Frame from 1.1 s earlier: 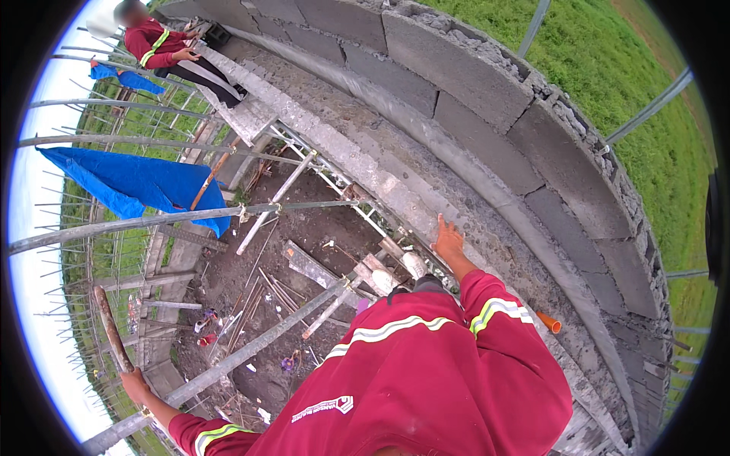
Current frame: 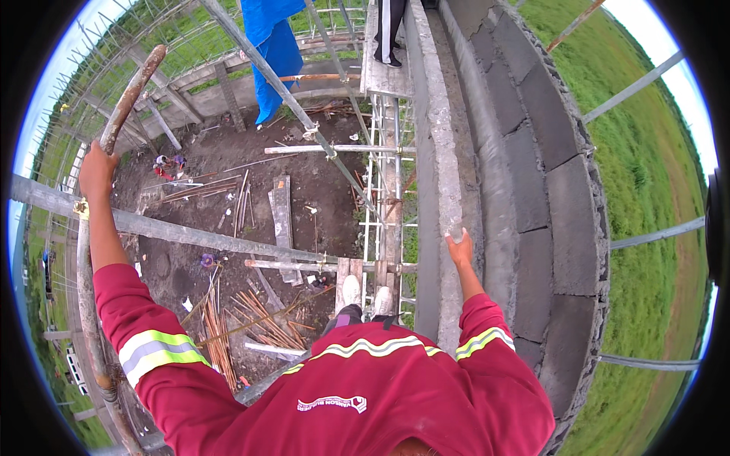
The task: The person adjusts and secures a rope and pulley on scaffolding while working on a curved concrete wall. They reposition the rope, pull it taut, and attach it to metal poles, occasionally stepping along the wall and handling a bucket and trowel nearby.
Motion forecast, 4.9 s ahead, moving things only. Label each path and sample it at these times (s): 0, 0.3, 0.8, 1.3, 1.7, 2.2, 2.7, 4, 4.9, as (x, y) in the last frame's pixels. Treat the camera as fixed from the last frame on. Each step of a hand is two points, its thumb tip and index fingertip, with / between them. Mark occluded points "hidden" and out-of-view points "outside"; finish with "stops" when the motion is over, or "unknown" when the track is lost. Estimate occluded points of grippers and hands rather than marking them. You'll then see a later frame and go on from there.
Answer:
right hand: (443, 236)/(463, 227) (434, 271)/(463, 260) (431, 272)/(461, 261) (431, 269)/(459, 258) (429, 269)/(457, 259) (432, 270)/(460, 258) (437, 270)/(464, 259) (448, 268)/(476, 256) (444, 272)/(472, 259)

